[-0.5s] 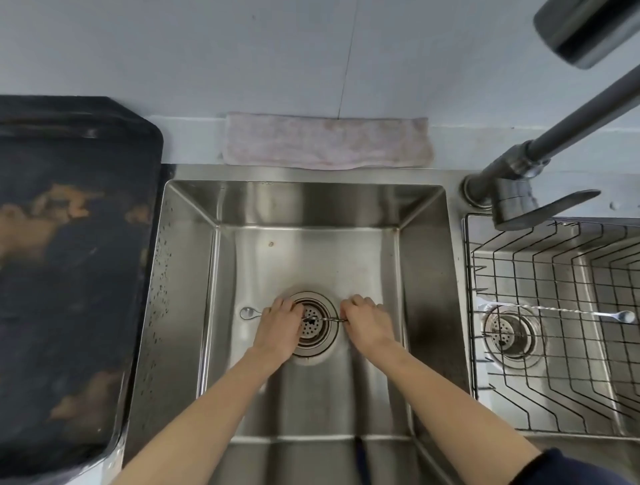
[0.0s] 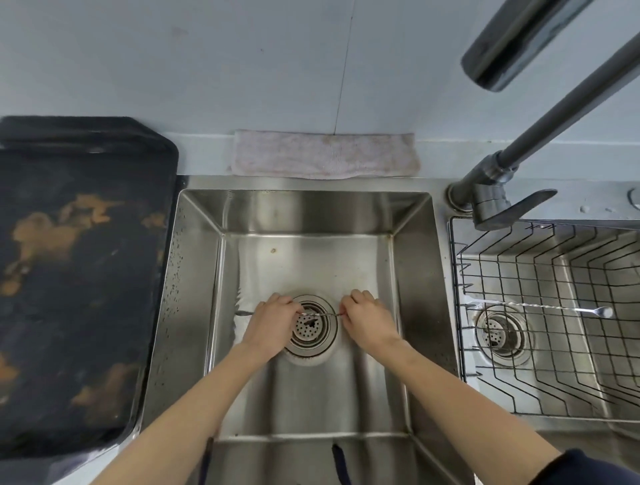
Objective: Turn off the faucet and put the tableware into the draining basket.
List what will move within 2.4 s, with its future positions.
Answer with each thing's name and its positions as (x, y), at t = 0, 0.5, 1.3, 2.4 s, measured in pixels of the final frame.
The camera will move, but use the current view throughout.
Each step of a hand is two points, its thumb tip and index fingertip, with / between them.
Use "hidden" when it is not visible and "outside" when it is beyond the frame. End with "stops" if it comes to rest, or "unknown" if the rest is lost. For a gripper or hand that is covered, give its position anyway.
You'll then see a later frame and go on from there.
long twisted metal bar spoon: (312, 314) (322, 314) (464, 352) (563, 342)
left hand: (296, 308)/(304, 304) (307, 310)/(314, 300) (431, 350)/(435, 333) (533, 344)/(535, 321)
right hand: (349, 309)/(344, 301) (366, 308)/(364, 302) (543, 352)/(531, 342) (609, 338)/(600, 332)

